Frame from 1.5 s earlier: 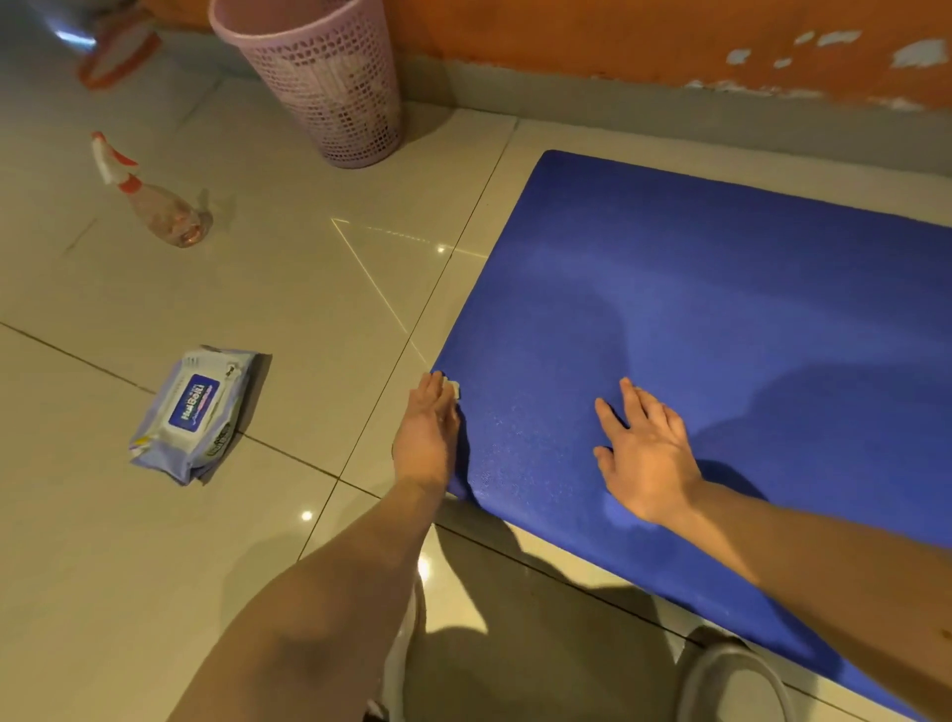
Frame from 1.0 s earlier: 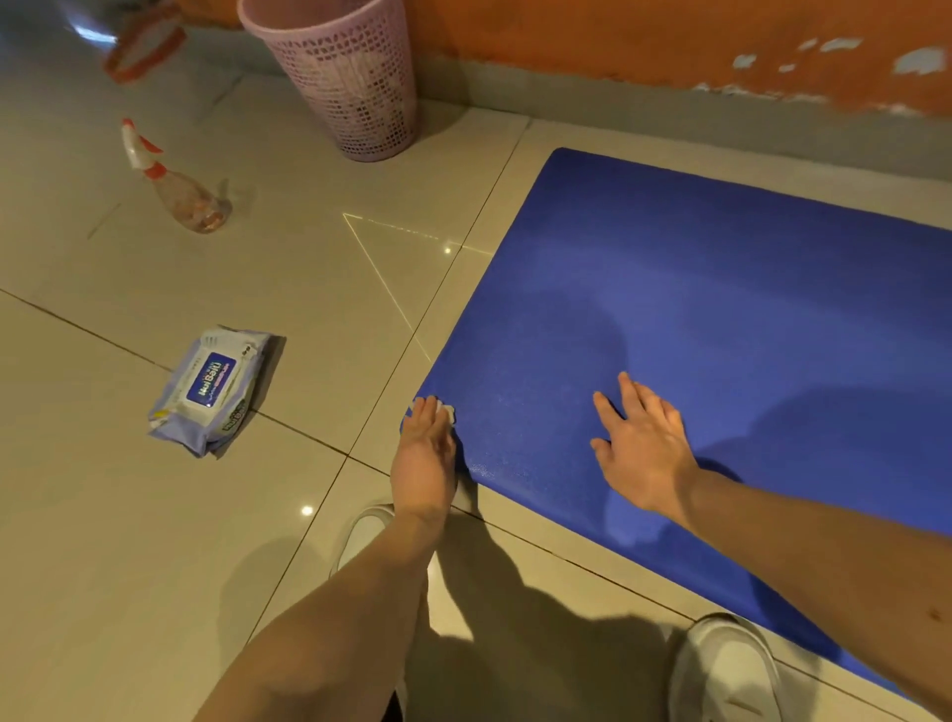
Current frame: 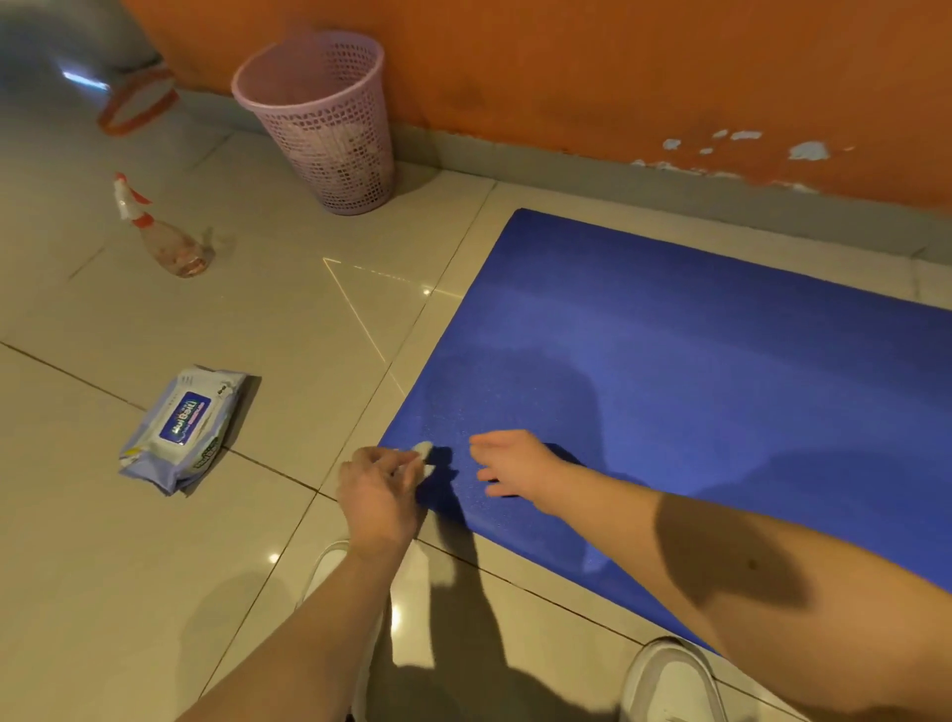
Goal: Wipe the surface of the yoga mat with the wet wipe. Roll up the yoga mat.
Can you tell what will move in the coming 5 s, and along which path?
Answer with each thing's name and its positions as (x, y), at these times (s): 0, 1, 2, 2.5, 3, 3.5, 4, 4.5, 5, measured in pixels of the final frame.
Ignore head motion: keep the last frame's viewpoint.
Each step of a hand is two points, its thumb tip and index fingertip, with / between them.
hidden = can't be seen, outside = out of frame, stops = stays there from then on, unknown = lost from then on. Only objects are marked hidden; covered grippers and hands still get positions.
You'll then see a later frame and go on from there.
blue yoga mat: (729, 424) (640, 482) (624, 456) (611, 446) (623, 432) (633, 418) (644, 411) (636, 401) (650, 407)
white wet wipe: (421, 453) (437, 383) (386, 328) (392, 329) (427, 305) (416, 307) (451, 253) (457, 254) (443, 269)
left hand: (414, 459)/(413, 461) (392, 451)/(379, 457) (390, 404)/(361, 394) (383, 414)/(357, 405) (389, 411)/(366, 404) (418, 370)/(402, 361) (423, 361)/(431, 344) (423, 357)/(431, 351) (458, 318)/(444, 319)
right hand: (477, 451)/(479, 449) (460, 381)/(450, 378) (385, 312)/(379, 337) (392, 309)/(389, 337) (433, 294)/(423, 311) (417, 303)/(418, 315) (459, 242)/(456, 261) (457, 244)/(465, 262) (444, 265)/(454, 277)

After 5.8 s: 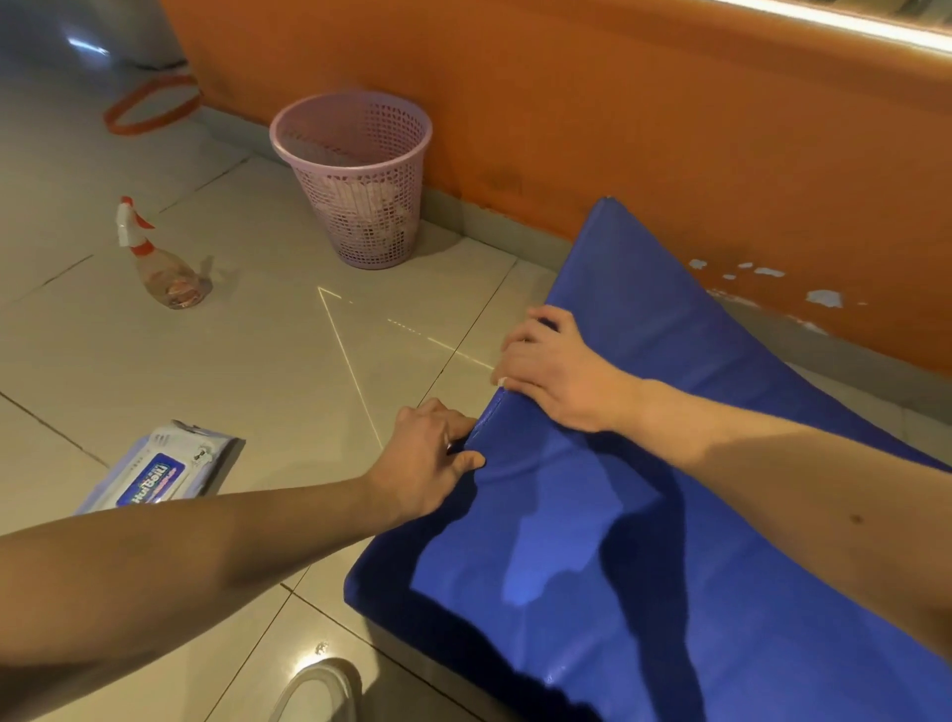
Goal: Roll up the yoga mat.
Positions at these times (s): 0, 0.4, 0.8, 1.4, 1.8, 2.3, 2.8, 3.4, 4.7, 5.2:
blue yoga mat: (669, 551) (665, 520) (676, 523) (703, 524) (711, 517) (683, 518) (754, 548) (821, 632) outside outside
white wet wipe: (500, 383) (539, 309) (555, 325) (617, 235) (628, 232) (648, 196) (713, 252) (694, 289) (791, 392) (837, 423)
left hand: (492, 447)/(489, 441) (477, 449)/(482, 433) (552, 377)/(544, 376) (554, 389)/(574, 370) (555, 398)/(576, 377) (551, 368)/(561, 356) (634, 296)/(638, 293) (693, 335)/(676, 309) (666, 400)/(662, 358) (781, 450)/(771, 418)
right hand: (508, 375)/(506, 386) (542, 301)/(554, 318) (565, 309)/(566, 323) (642, 236)/(625, 247) (653, 232)/(635, 246) (675, 189)/(641, 211) (747, 256)/(729, 297) (714, 298)/(676, 271) (856, 416)/(789, 374) (864, 442)/(820, 403)

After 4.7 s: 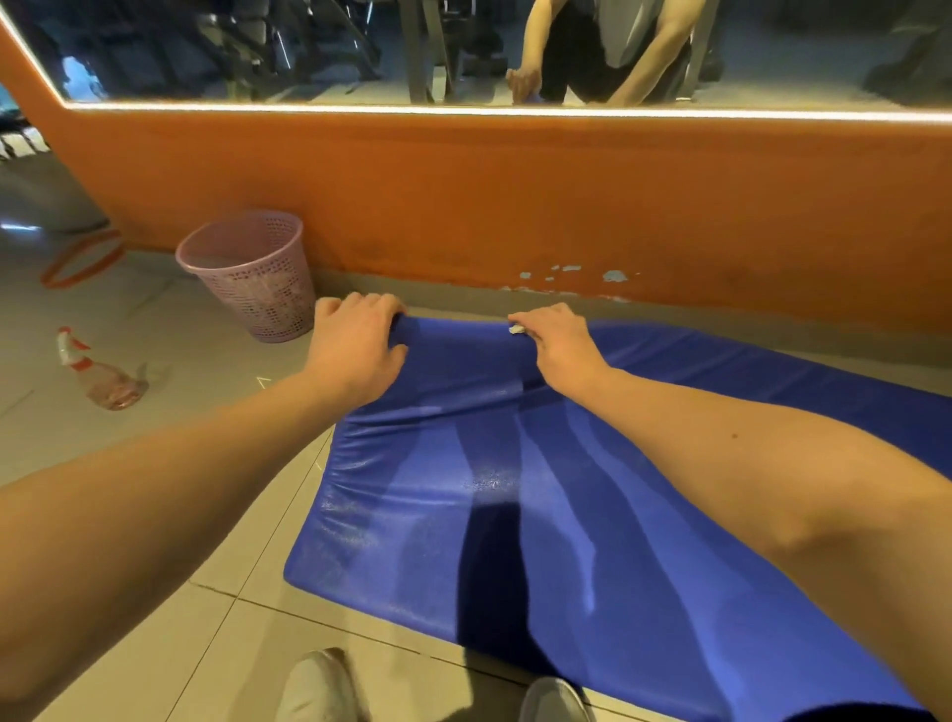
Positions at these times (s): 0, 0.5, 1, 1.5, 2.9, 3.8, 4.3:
blue yoga mat: (640, 521) (668, 526) (681, 521) (690, 510) (723, 519) (748, 513) (779, 534)
white wet wipe: (516, 327) (531, 335) (610, 338) (598, 352) (650, 353) (768, 354) (800, 385)
left hand: (404, 340)/(399, 318) (505, 360)/(496, 343) (516, 354)/(503, 354) (506, 360)/(501, 352) (619, 356)/(610, 352) (665, 342)/(657, 317) (764, 374)/(750, 369)
right hand: (551, 331)/(515, 318) (543, 340)/(523, 327) (646, 353)/(612, 322) (642, 363)/(601, 338) (688, 357)/(651, 335) (791, 354)/(772, 349) (844, 396)/(800, 377)

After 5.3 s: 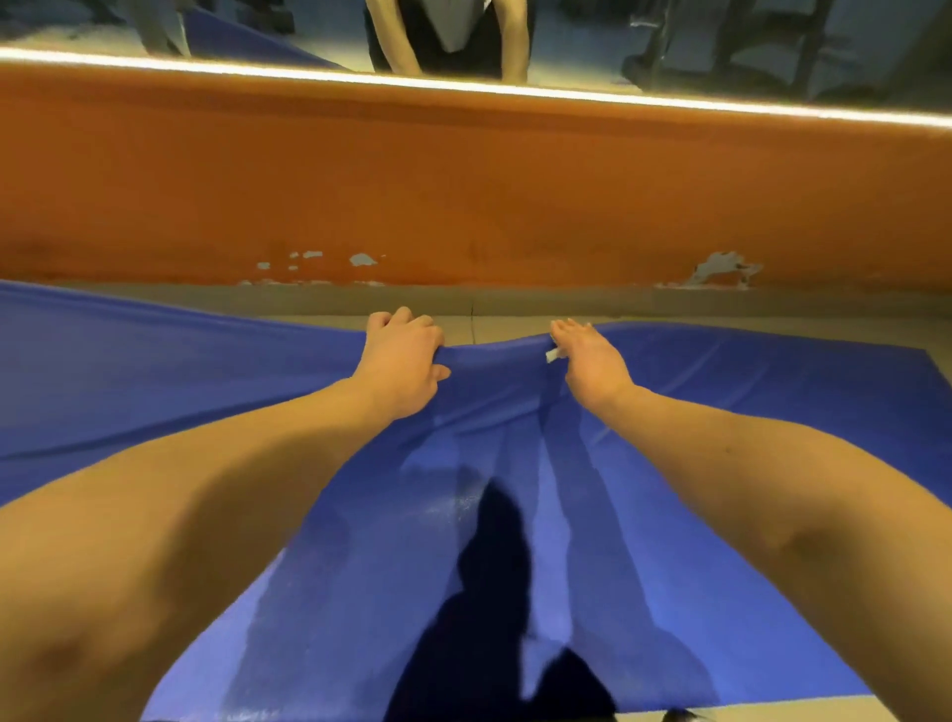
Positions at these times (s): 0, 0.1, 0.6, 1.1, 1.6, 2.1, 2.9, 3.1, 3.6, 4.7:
blue yoga mat: (491, 514) (488, 511) (526, 510) (549, 494) (556, 499) (572, 503) (635, 516) (645, 523) (665, 536) (732, 514)
white wet wipe: (553, 354) (528, 351) (589, 344) (575, 353) (650, 346) (629, 357) (666, 353) (699, 364) (722, 388) (808, 356)
left hand: (448, 360)/(435, 354) (442, 360)/(428, 354) (441, 362)/(428, 359) (547, 361)/(530, 345) (571, 357)/(562, 353) (571, 363)/(561, 361) (652, 359)/(640, 342) (662, 360)/(654, 356) (661, 379)/(657, 375) (676, 378)/(665, 369)
right hand: (586, 363)/(558, 335) (563, 360)/(539, 356) (626, 348)/(596, 345) (596, 350)/(574, 342) (680, 349)/(654, 320) (663, 354)/(629, 337) (686, 347)/(669, 339) (728, 359)/(698, 347) (759, 392)/(742, 390) (834, 352)/(821, 359)

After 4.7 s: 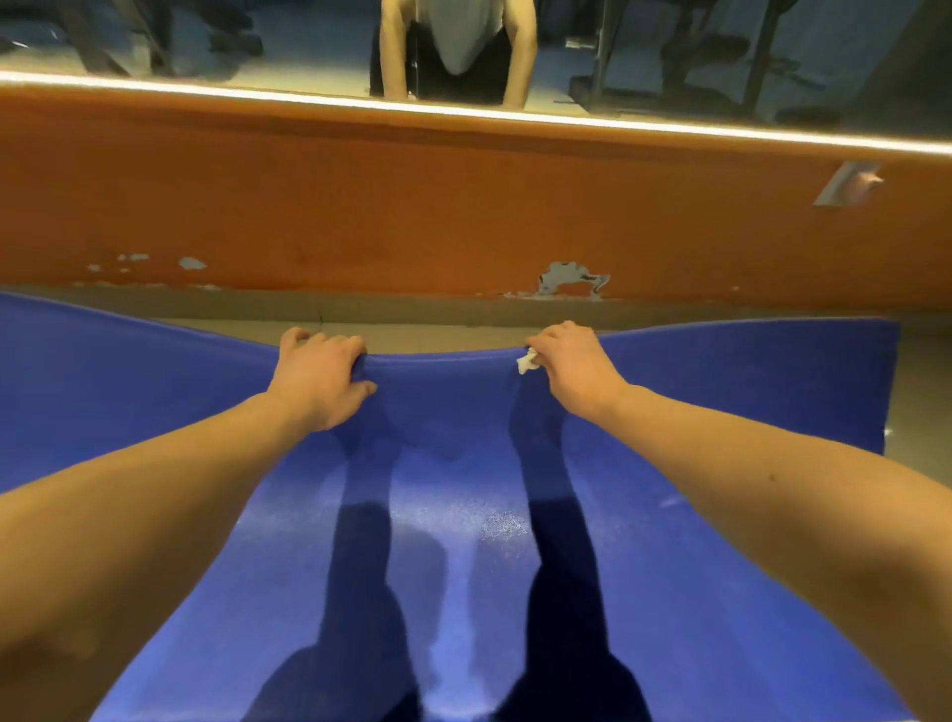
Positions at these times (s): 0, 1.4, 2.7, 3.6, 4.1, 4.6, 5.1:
blue yoga mat: (409, 521) (468, 540) (486, 536) (528, 523) (548, 521) (551, 511) (626, 512)
white wet wipe: (528, 360) (665, 356) (589, 352) (629, 365) (686, 358) (789, 343) (758, 368)
left hand: (369, 379)/(355, 369) (501, 383)/(482, 381) (537, 386)/(496, 378) (605, 377)/(581, 366) (602, 376)/(580, 372) (605, 376)/(584, 374) (723, 382)/(707, 375)
right hand: (552, 356)/(540, 364) (706, 363)/(669, 328) (617, 355)/(590, 349) (659, 372)/(626, 355) (720, 372)/(692, 360) (825, 356)/(796, 350) (776, 371)/(761, 354)

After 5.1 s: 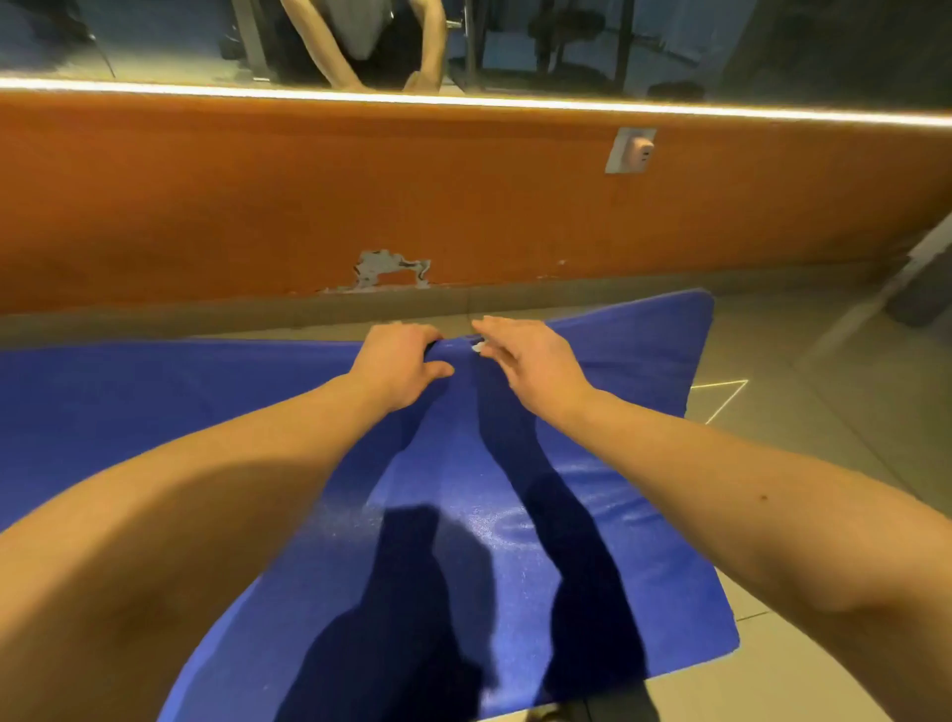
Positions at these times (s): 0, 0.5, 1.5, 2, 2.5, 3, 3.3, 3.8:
blue yoga mat: (335, 521) (357, 509) (469, 525) (504, 550) (528, 543) (556, 535) (573, 522) (537, 526)
white wet wipe: (479, 347) (542, 339) (641, 360) (683, 353) (691, 342) (745, 363) (748, 333) (693, 390)
left hand: (452, 365)/(436, 360) (459, 366)/(446, 355) (557, 376)/(540, 360) (581, 381)/(563, 377) (584, 365)/(564, 360) (702, 381)/(681, 341) (699, 352)/(692, 327) (682, 360)/(672, 343)
right hand: (493, 348)/(483, 332) (571, 342)/(547, 331) (653, 351)/(638, 362) (712, 356)/(687, 362) (738, 363)/(704, 360) (753, 365)/(740, 353) (751, 334)/(745, 327) (704, 392)/(689, 380)

